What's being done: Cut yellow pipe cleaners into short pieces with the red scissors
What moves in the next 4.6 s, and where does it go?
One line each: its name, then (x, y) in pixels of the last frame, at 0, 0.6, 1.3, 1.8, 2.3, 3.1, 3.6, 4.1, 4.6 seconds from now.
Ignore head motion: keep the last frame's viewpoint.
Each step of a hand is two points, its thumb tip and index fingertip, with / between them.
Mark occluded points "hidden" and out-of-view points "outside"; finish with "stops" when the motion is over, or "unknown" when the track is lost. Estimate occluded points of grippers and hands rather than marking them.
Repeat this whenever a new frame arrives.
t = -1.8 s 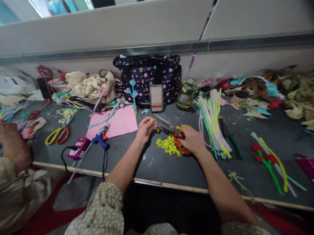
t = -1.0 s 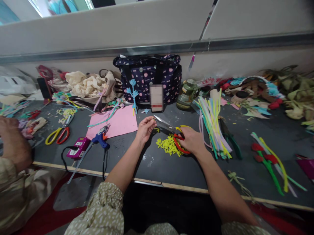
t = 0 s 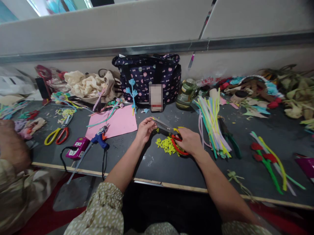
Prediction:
red and yellow handled scissors: (172, 134) (172, 134) (172, 134) (177, 130) (173, 133) stops

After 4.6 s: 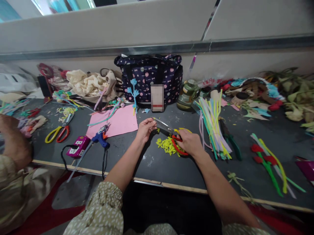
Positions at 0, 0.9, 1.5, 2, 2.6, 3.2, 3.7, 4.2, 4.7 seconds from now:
short yellow pipe cleaner piece: (154, 119) (154, 119) (154, 119) (154, 119) (154, 118) (153, 118) (157, 129) stops
left hand: (156, 122)/(153, 121) (156, 121)/(154, 119) (156, 121)/(153, 119) (156, 121)/(153, 119) (156, 121)/(153, 119) (155, 121)/(153, 119) (155, 129)/(157, 127) (155, 128)/(164, 121) (151, 120)/(153, 118)
right hand: (177, 136)/(178, 135) (180, 136)/(181, 136) (178, 136)/(180, 137) (178, 137)/(180, 137) (178, 136)/(180, 136) (178, 136)/(179, 133) (181, 134)/(181, 130) (181, 134)/(181, 130) (182, 132)/(184, 130)

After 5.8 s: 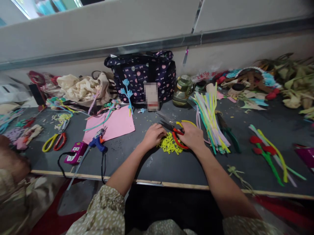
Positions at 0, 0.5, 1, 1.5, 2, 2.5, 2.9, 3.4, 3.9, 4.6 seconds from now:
short yellow pipe cleaner piece: hidden (166, 134) (165, 131) (153, 122) (150, 120) stops
left hand: (165, 133)/(166, 135) (167, 135)/(168, 138) (165, 130)/(165, 130) (155, 122)/(153, 119) (151, 120)/(149, 118) stops
right hand: (179, 130)/(180, 126) (179, 129)/(180, 126) (179, 129)/(180, 126) (178, 130)/(178, 124) (177, 132)/(177, 127) (177, 131)/(177, 126) (175, 133)/(175, 129) (175, 133)/(175, 131) (175, 133)/(175, 132) (174, 133)/(176, 134)

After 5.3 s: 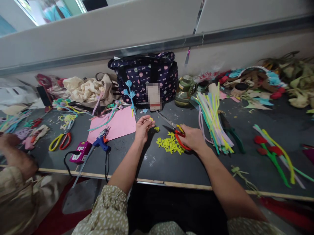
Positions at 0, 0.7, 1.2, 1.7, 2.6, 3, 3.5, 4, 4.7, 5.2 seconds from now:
red and yellow handled scissors: (176, 129) (179, 126) (180, 125) (182, 124) (186, 121) (175, 128) (176, 129) (175, 128) (176, 128) (173, 130)
short yellow pipe cleaner piece: (152, 119) (154, 120) (155, 125) (157, 129) hidden hidden hidden hidden hidden hidden
short yellow pipe cleaner piece: hidden hidden hidden (158, 127) (154, 120) (153, 120) (152, 121) (153, 120) (153, 118) (150, 118)
left hand: (152, 120)/(149, 117) (154, 121)/(151, 119) (155, 122)/(153, 121) (154, 126)/(159, 125) (155, 121)/(154, 121) (153, 121)/(152, 121) (151, 124)/(153, 117) (153, 121)/(153, 119) (152, 121)/(151, 117) (152, 121)/(150, 117)
right hand: (178, 133)/(181, 133) (180, 132)/(181, 131) (181, 129)/(183, 130) (182, 128)/(183, 130) (184, 130)/(181, 124) (178, 134)/(178, 131) (177, 133)/(178, 130) (178, 132)/(178, 127) (178, 133)/(179, 127) (177, 133)/(176, 127)

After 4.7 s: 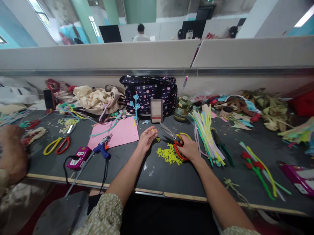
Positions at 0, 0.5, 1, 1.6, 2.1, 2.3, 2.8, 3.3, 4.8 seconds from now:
right hand: (178, 144)/(178, 138) (176, 144)/(176, 139) (176, 143)/(177, 138) (175, 144)/(175, 141) (175, 144)/(176, 144) (175, 144)/(176, 144) (174, 145)/(176, 146) (177, 144)/(178, 140) (175, 144)/(176, 142)

